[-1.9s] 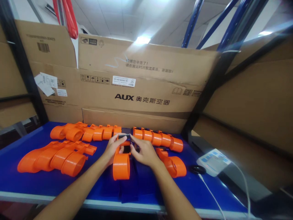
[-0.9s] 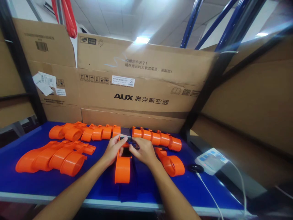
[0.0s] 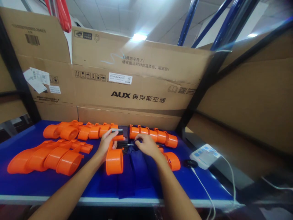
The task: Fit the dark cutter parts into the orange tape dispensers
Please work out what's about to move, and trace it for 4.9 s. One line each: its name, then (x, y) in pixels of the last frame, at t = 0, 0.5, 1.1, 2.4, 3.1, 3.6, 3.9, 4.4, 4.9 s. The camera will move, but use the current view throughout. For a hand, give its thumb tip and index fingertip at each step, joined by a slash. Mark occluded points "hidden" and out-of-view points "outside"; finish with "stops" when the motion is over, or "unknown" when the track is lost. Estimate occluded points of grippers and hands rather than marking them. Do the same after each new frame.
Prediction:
orange tape dispenser: (114, 158) (115, 159) (117, 162) (114, 159) (118, 165) (116, 163) (116, 161) (108, 156) (110, 158)
black roller: (118, 130) (118, 131) (122, 136) hidden hidden hidden hidden hidden hidden
small metal pin: hidden hidden hidden (121, 133) (123, 136) (123, 136) (126, 135) (137, 133) (131, 144)
left hand: (119, 131)/(119, 132) (120, 132)/(120, 132) (124, 135)/(125, 134) (121, 133)/(123, 134) (126, 138)/(127, 140) (124, 137)/(124, 139) (123, 137)/(123, 136) (115, 130)/(119, 131) (116, 131)/(120, 131)
right hand: (138, 141)/(135, 141) (138, 141)/(135, 141) (129, 140)/(124, 134) (131, 137)/(128, 137) (129, 138)/(128, 138) (130, 136)/(130, 136) (131, 136)/(131, 136) (142, 133)/(142, 135) (134, 140)/(134, 141)

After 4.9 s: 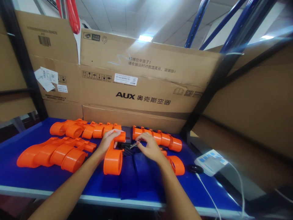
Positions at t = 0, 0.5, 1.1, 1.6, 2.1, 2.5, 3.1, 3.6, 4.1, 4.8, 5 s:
orange tape dispenser: (113, 158) (115, 156) (115, 156) (118, 148) (124, 146) (96, 161) (89, 154) (86, 155) stops
orange tape dispenser: (137, 132) (137, 132) (137, 132) (137, 132) (137, 132) (137, 132) (137, 132) (138, 132) (137, 132) (142, 124) (145, 119)
left hand: (120, 131)/(123, 132) (119, 130)/(122, 132) (120, 130)/(122, 132) (114, 124)/(117, 124) (124, 160)/(130, 137) (87, 169)/(103, 153) (92, 165)/(101, 146) (129, 133)/(130, 130) (125, 131)/(126, 130) (123, 130)/(124, 129) (122, 129)/(122, 126)
right hand: (138, 142)/(137, 142) (137, 146)/(133, 146) (137, 141)/(135, 142) (124, 163)/(123, 136) (129, 157)/(131, 134) (134, 141)/(133, 130) (144, 135)/(145, 124) (141, 138)/(137, 126) (139, 138)/(136, 126) (142, 131)/(142, 124) (143, 129)/(146, 124)

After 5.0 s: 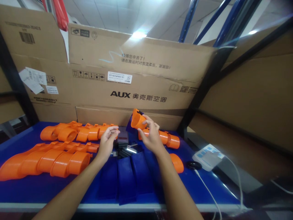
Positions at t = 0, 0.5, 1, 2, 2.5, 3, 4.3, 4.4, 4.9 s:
orange tape dispenser: (138, 120) (119, 141) (117, 157) (124, 158) (108, 150) hidden (120, 168) (119, 166) (120, 165)
small translucent blue flap: hidden hidden (125, 137) (127, 136) (129, 142) (123, 156) hidden hidden hidden
dark blue cutter part: hidden (120, 124) (124, 128) (127, 129) (115, 123) hidden (127, 139) (128, 140) (126, 138)
black roller: hidden hidden (120, 129) (124, 130) (108, 124) hidden (121, 137) (120, 137) (118, 135)
left hand: (118, 130)/(118, 127) (114, 128)/(120, 127) (118, 133)/(118, 132) (123, 134)/(121, 129) (106, 127)/(108, 134) unknown
right hand: (140, 129)/(142, 123) (126, 149)/(125, 130) (128, 139)/(128, 140) (131, 140)/(131, 144) (129, 144)/(127, 141) (123, 156)/(126, 157) (128, 144)/(125, 137) (128, 144)/(126, 133) (130, 144)/(125, 134)

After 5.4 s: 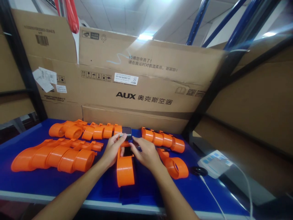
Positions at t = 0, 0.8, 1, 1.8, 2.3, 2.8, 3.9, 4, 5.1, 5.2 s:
orange tape dispenser: (125, 166) (112, 159) (112, 159) (121, 166) (116, 160) (117, 160) (119, 161) (119, 161) (119, 164) (119, 166)
black roller: (123, 136) (115, 130) (115, 131) (124, 137) (132, 140) (128, 143) hidden hidden hidden hidden
small metal pin: hidden hidden hidden hidden (119, 130) (119, 130) (121, 131) (122, 131) (125, 135) (126, 136)
left hand: (127, 135)/(127, 137) (114, 128)/(115, 132) (113, 127)/(114, 132) (127, 136)/(126, 137) (116, 128)/(121, 135) (117, 130)/(122, 132) (120, 131)/(122, 134) (120, 131)/(122, 133) (124, 134)/(124, 134) (126, 135)/(125, 134)
right hand: (132, 144)/(131, 137) (134, 138)/(133, 142) (129, 142)/(127, 143) (130, 141)/(127, 136) (135, 141)/(133, 139) (131, 146)/(129, 143) (130, 144)/(127, 143) (130, 144)/(127, 143) (133, 135)/(132, 130) (131, 137)/(129, 133)

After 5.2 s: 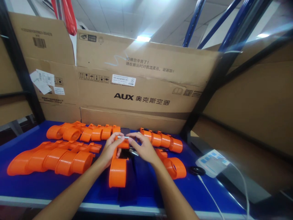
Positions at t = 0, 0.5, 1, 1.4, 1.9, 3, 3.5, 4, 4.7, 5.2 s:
orange tape dispenser: (118, 167) (119, 167) (116, 163) (117, 165) (119, 156) (134, 133) stops
orange tape dispenser: (146, 134) (146, 134) (146, 134) (146, 134) (146, 134) (146, 134) (146, 134) (144, 135) (145, 125) (122, 138)
small metal pin: (124, 137) (123, 138) (139, 136) (131, 149) hidden hidden hidden hidden hidden hidden
dark blue cutter part: hidden hidden hidden hidden hidden hidden hidden hidden (148, 117) (122, 126)
left hand: (124, 137)/(123, 135) (126, 140)/(123, 138) (120, 136)/(117, 136) (121, 136)/(118, 136) (114, 130)/(113, 133) (113, 131)/(115, 131) (114, 131)/(116, 132) (114, 132)/(116, 132) (116, 132)/(120, 133) (115, 129)/(121, 128)
right hand: (129, 138)/(127, 134) (128, 138)/(127, 138) (142, 137)/(142, 139) (136, 149)/(135, 150) (131, 151)/(130, 144) (136, 135)/(139, 129) (135, 136)/(138, 132) (148, 138)/(146, 126) (150, 133)/(145, 119) (126, 150)/(120, 128)

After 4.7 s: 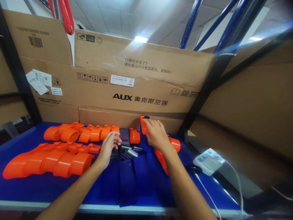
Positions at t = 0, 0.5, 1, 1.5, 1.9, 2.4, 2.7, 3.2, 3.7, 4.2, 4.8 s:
orange tape dispenser: (145, 125) (124, 140) (118, 158) (122, 159) (125, 159) (123, 156) (114, 156) (115, 159) (126, 163) (127, 169) (124, 164)
small translucent blue flap: hidden hidden (125, 139) (127, 139) (128, 139) (126, 142) (138, 141) (133, 151) hidden hidden hidden
dark blue cutter part: (146, 117) (121, 126) (124, 131) (127, 132) (127, 132) (126, 129) (122, 130) (123, 131) (126, 134) (129, 142) (126, 139)
left hand: (115, 132)/(119, 133) (114, 130)/(120, 128) (121, 136)/(122, 137) (122, 137)/(121, 133) (124, 137)/(124, 133) (118, 134)/(121, 135) (114, 130)/(120, 135) (117, 135)/(116, 137) (124, 138)/(122, 135) (128, 142)/(127, 139) (124, 138)/(124, 136)
right hand: (149, 133)/(144, 119) (126, 150)/(119, 129) (129, 138)/(129, 141) (130, 142)/(132, 148) (132, 142)/(134, 148) (129, 144)/(127, 140) (138, 143)/(137, 141) (142, 153)/(139, 154) (130, 143)/(130, 133) (130, 145)/(130, 145) (131, 146)/(126, 137)

